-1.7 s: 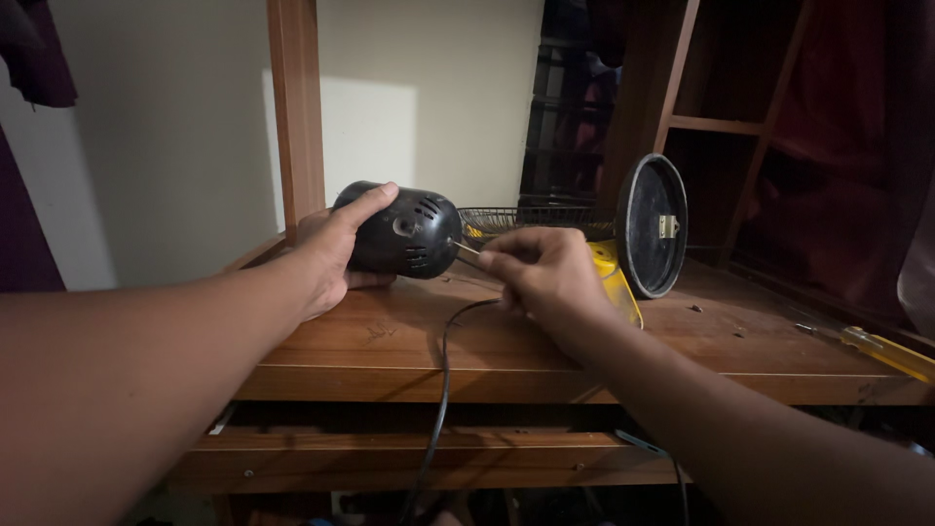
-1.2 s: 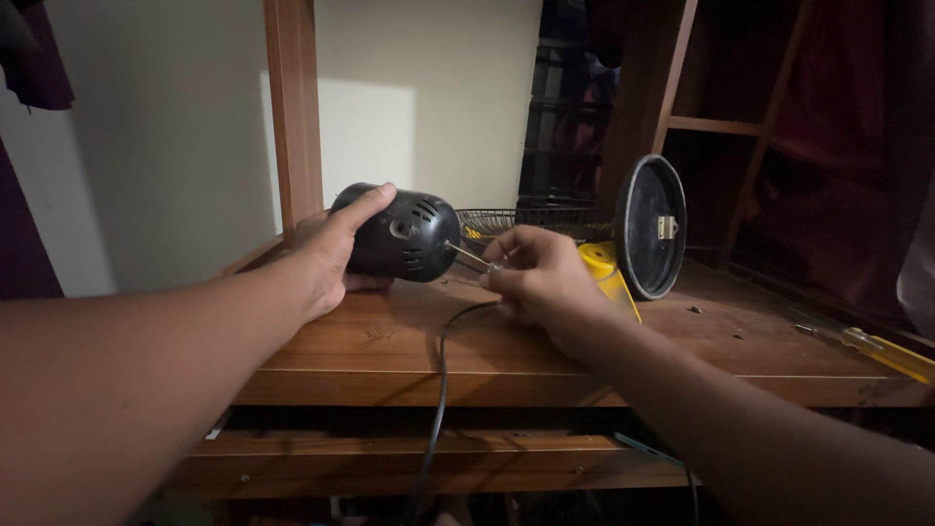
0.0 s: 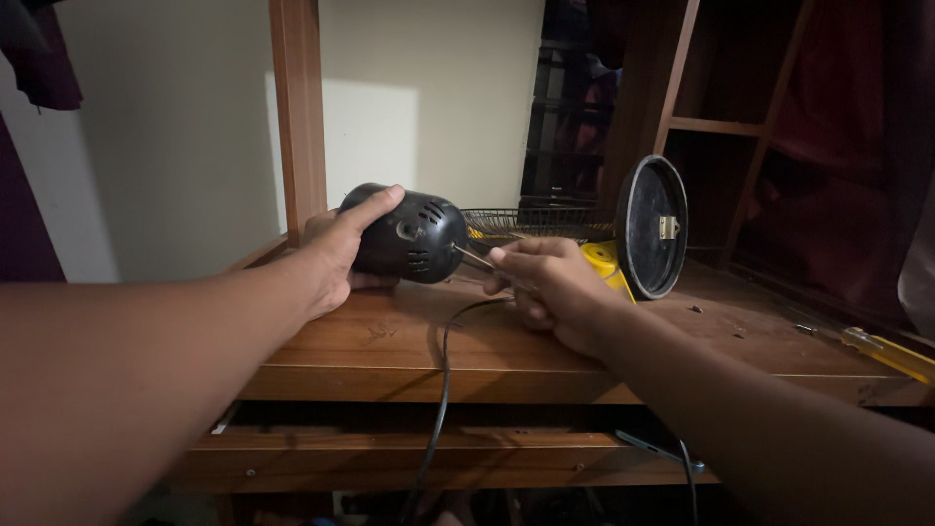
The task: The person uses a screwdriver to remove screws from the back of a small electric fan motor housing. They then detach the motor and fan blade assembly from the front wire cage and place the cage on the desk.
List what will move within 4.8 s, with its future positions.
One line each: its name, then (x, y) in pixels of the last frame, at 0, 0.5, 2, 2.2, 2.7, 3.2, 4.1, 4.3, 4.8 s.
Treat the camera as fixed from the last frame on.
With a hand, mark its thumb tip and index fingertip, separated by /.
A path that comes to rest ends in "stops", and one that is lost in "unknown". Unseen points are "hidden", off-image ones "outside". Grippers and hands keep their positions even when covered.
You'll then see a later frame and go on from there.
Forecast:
right hand: (500, 256)/(495, 266) (490, 263)/(485, 260) (488, 275)/(501, 276) (489, 270)/(497, 276) (496, 267)/(500, 279) (492, 263)/(497, 283) (496, 261)/(508, 294) (496, 265)/(502, 286) (498, 260)/(502, 271)

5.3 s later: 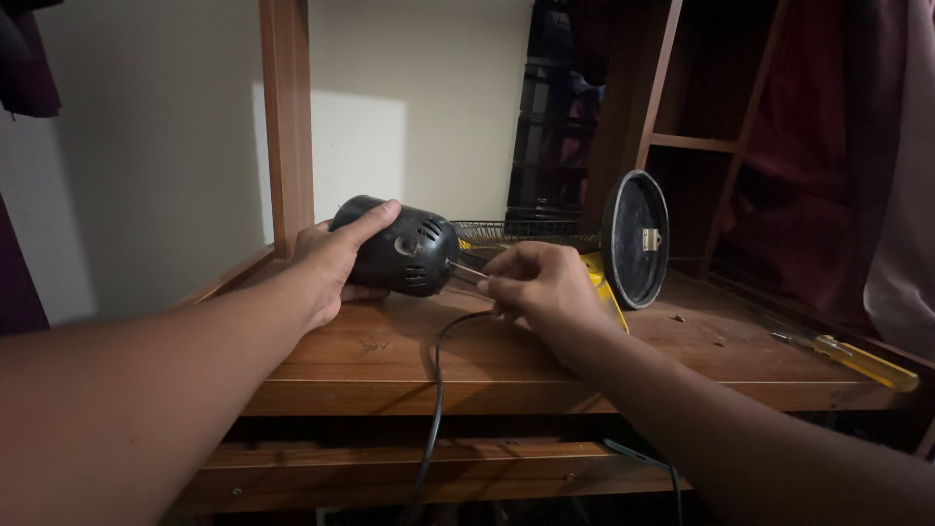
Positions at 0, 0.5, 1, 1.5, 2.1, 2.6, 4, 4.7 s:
right hand: (484, 286)/(489, 283) (470, 285)/(487, 280) (485, 266)/(492, 304) (484, 282)/(490, 284) (473, 290)/(487, 281) (492, 266)/(492, 288) (488, 274)/(498, 302) (489, 273)/(494, 286)

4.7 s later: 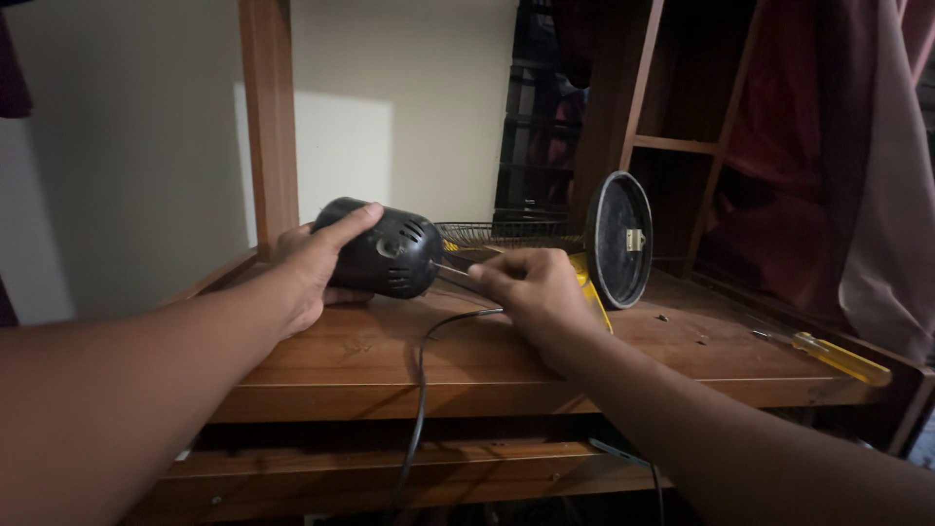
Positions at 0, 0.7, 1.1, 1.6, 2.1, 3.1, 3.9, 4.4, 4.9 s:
black fan motor housing: (380, 250) (374, 246) (379, 248) (379, 248) (380, 248) (380, 242) (379, 244) (389, 244) (411, 226)
left hand: (377, 212)/(360, 232) (373, 209)/(353, 231) (382, 213)/(359, 231) (382, 214)/(357, 234) (383, 214)/(363, 233) (372, 208)/(353, 220) (381, 215)/(351, 217) (403, 231)/(351, 200) (423, 245)/(370, 203)
right hand: (474, 274)/(479, 287) (469, 281)/(476, 288) (474, 261)/(475, 299) (470, 277)/(478, 304) (459, 288)/(466, 291) (473, 265)/(481, 293) (458, 278)/(458, 282) (412, 227)/(432, 279) (453, 196)/(424, 234)

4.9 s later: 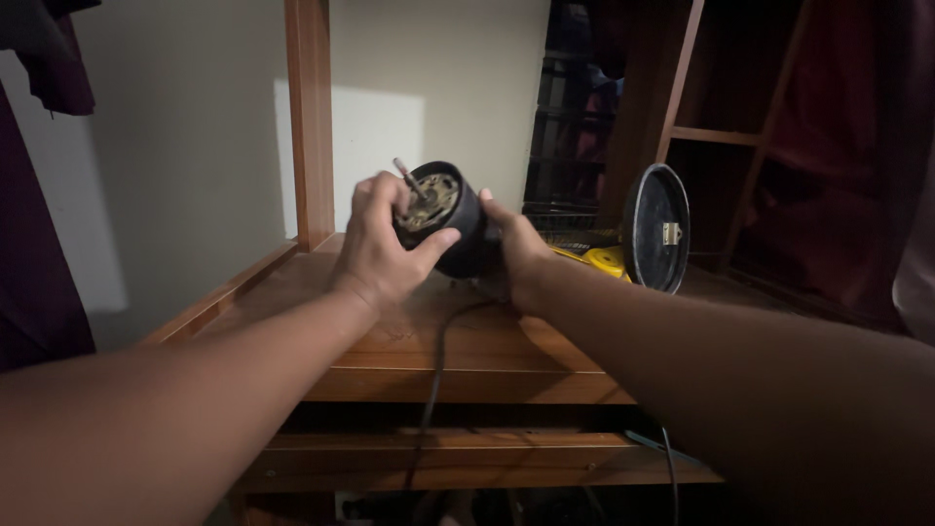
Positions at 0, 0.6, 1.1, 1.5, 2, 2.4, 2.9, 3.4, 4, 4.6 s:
black fan motor housing: (443, 219) (446, 247) (445, 261) (442, 260) (443, 260) (436, 260) (432, 258) (429, 254) (422, 242) (418, 231)
round wire fan cage: (555, 237) (555, 237) (555, 237) (555, 237) (502, 225) (516, 215) (518, 195) (521, 169) (486, 173) (450, 181)
left hand: (454, 238)/(404, 197) (465, 271)/(425, 210) (472, 289)/(430, 202) (468, 285)/(433, 207) (465, 286)/(421, 204) (453, 284)/(423, 202) (438, 278)/(413, 203) (443, 269)/(403, 202) (440, 246)/(395, 211) (402, 233)/(415, 228)
right hand: (484, 190)/(454, 227) (487, 205)/(449, 226) (472, 211)/(444, 239) (504, 195)/(498, 244) (537, 214)/(493, 244) (510, 227)/(489, 237) (525, 242)/(481, 237) (534, 239)/(507, 233) (529, 261)/(490, 250) (528, 261)/(498, 258)

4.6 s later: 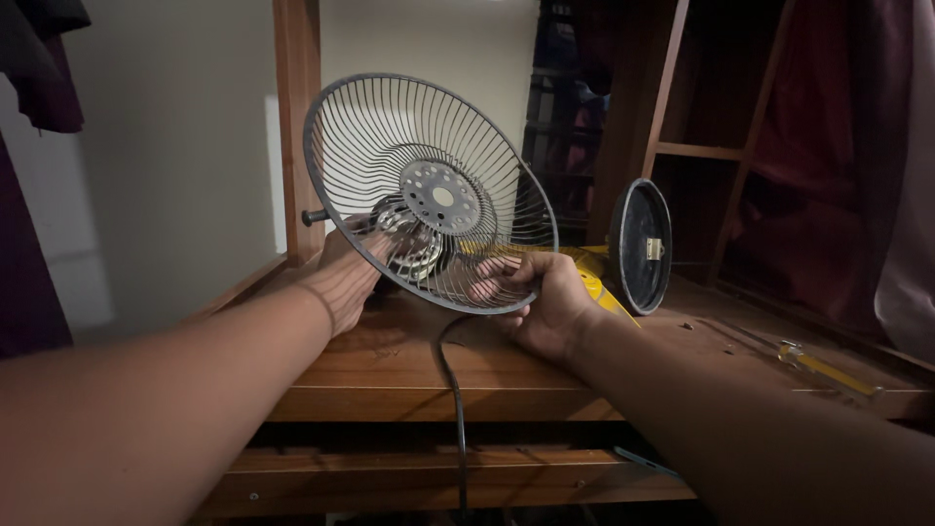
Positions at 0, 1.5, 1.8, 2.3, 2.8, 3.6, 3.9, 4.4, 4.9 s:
round wire fan cage: (440, 197) (425, 210) (423, 208) (416, 215) (416, 227) (416, 233) stops
left hand: (393, 247)/(406, 241) (411, 230)/(418, 236) (395, 219)/(407, 229) (446, 272)/(427, 212) (366, 193)/(419, 204) (379, 196)/(428, 207) (387, 198)/(426, 201) (390, 193)/(435, 206) (386, 197)/(434, 212)
right hand: (519, 274)/(489, 271) (506, 267)/(476, 257) (503, 268)/(474, 258) (491, 266)/(468, 254) (506, 266)/(497, 249) (508, 260)/(513, 242) stops

